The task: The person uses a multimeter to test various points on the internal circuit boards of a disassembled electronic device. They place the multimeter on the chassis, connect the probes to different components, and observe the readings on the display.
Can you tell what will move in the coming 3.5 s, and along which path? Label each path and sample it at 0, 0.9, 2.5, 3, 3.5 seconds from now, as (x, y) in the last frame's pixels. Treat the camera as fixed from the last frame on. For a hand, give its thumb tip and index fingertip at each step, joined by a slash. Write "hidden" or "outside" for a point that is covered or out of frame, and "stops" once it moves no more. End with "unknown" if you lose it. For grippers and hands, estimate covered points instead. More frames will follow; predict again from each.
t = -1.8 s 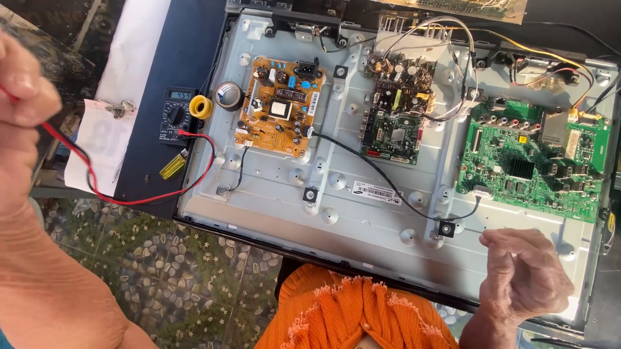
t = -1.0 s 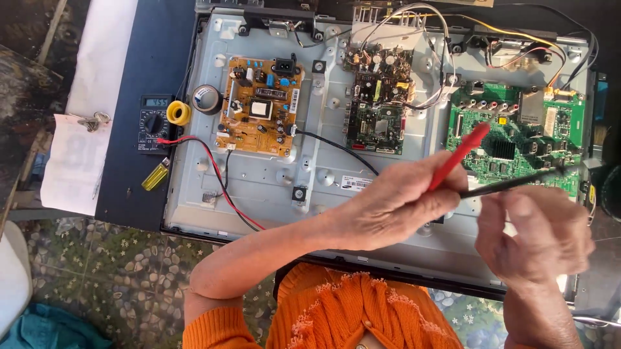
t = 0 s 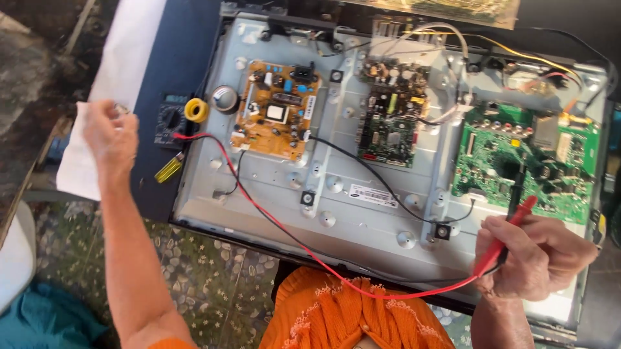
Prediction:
black digital multimeter: (173, 120) (163, 109) (274, 189) (274, 188) (276, 194)
red test probe with lead: (506, 233) (516, 247) hidden hidden hidden
black test probe with lead: (515, 199) (514, 222) hidden hidden hidden
left hand: (127, 114)/(113, 101) (173, 123)/(147, 122) (286, 210)/(254, 168) (290, 208)/(258, 167) (295, 211)/(264, 183)
right hand: (485, 210)/(502, 223) (489, 224)/(507, 233) unknown

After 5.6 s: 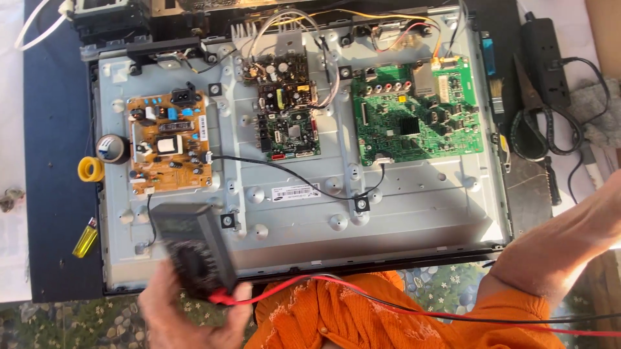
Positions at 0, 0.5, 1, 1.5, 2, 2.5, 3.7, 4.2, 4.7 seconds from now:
black digital multimeter: (194, 250) (354, 157) (395, 161) (398, 163) (345, 145) (348, 143) (349, 149) stops
red test probe with lead: hidden hidden hidden outside (608, 152) (540, 149) (223, 237) (79, 198) (136, 88)
black test probe with lead: hidden hidden outside (609, 172) (563, 154) (499, 147) (486, 184) (512, 122) (549, 35)
left hand: (248, 281)/(202, 257) (381, 200)/(345, 146) (421, 207)/(388, 147) (430, 207)/(398, 154) (382, 179)/(335, 136) (383, 185)/(336, 144) (243, 250)/(234, 238) (69, 212)/(92, 186) (137, 86)/(137, 79)

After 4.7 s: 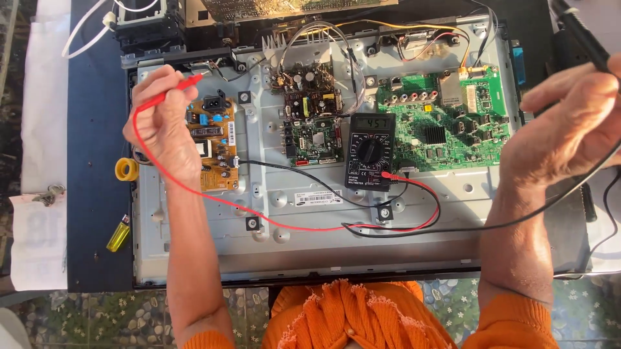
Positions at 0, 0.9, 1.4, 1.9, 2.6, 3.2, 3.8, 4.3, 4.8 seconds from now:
red test probe with lead: (175, 90) (181, 76) (193, 77) (191, 77) (197, 79) stops
black test probe with lead: (585, 39) (510, 7) (516, 11) (525, 15) (501, 31) (430, 53) (425, 48) stops
left hand: (176, 89)/(175, 82) (195, 70)/(192, 63) (202, 77)/(203, 67) (197, 75)/(200, 66) (200, 76)/(208, 69) (206, 75)/(210, 68) (207, 71)/(205, 65) stops
right hand: (605, 90)/(575, 74) (535, 11)/(526, 5) (544, 11)/(531, 10) (559, 14)/(543, 13) (517, 23)/(502, 25) (424, 57)/(423, 44) (420, 52)/(421, 45) stops

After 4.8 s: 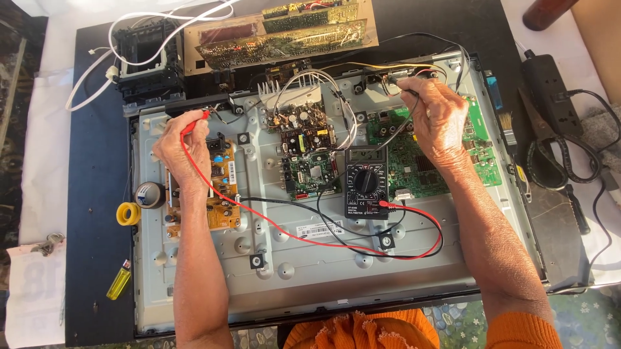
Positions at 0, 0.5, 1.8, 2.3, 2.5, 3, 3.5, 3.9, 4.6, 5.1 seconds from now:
right hand: (402, 88)/(399, 85) (404, 86)/(401, 84) (406, 84)/(403, 82) (413, 81)/(409, 80) (412, 83)/(407, 81) (404, 86)/(402, 83) stops

